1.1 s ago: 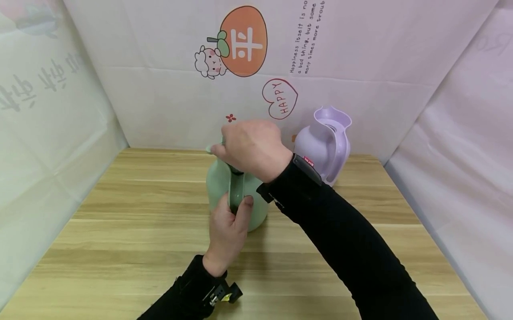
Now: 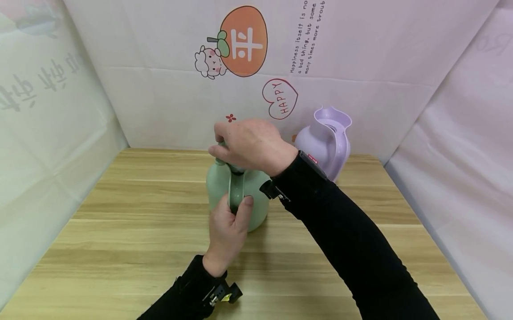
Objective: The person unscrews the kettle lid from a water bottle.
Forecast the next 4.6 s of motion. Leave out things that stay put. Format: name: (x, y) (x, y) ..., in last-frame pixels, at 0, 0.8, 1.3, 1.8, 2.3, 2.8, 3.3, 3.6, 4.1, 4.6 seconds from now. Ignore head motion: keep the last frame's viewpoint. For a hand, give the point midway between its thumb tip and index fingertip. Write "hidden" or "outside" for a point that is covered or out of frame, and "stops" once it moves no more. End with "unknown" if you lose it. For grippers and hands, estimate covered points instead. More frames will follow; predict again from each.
green and white kettle lid: (236, 157) (236, 155) (236, 156) (236, 156) (235, 155) (235, 155) (235, 149) (236, 141) (244, 124) (261, 123)
left hand: (250, 206) (249, 206) (250, 207) (250, 206) (250, 205) (250, 206) (249, 206) (250, 206) (249, 204) (243, 195)
right hand: (224, 148) (228, 150) (228, 152) (219, 142) (231, 153) (232, 152) (228, 139) (230, 131) (238, 110) (257, 107)

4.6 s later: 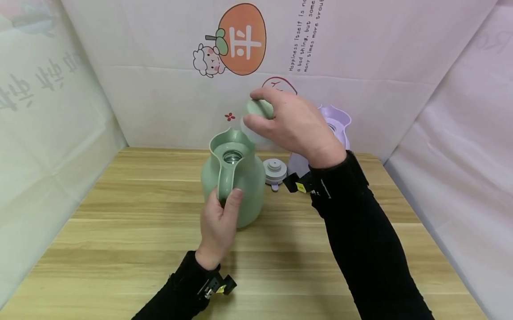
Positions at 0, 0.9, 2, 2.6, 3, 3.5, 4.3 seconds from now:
green thermos kettle: (233, 182) (219, 173) (203, 162) (194, 156) (191, 153) (190, 150) (189, 148)
green and white kettle lid: (259, 121) (266, 141) (252, 165) (247, 173) (241, 176) (239, 174) (237, 176)
left hand: (242, 194) (224, 183) (206, 167) (198, 158) (194, 154) (193, 151) (193, 149)
right hand: (256, 105) (265, 127) (254, 150) (252, 158) (249, 164) (247, 166) (248, 171)

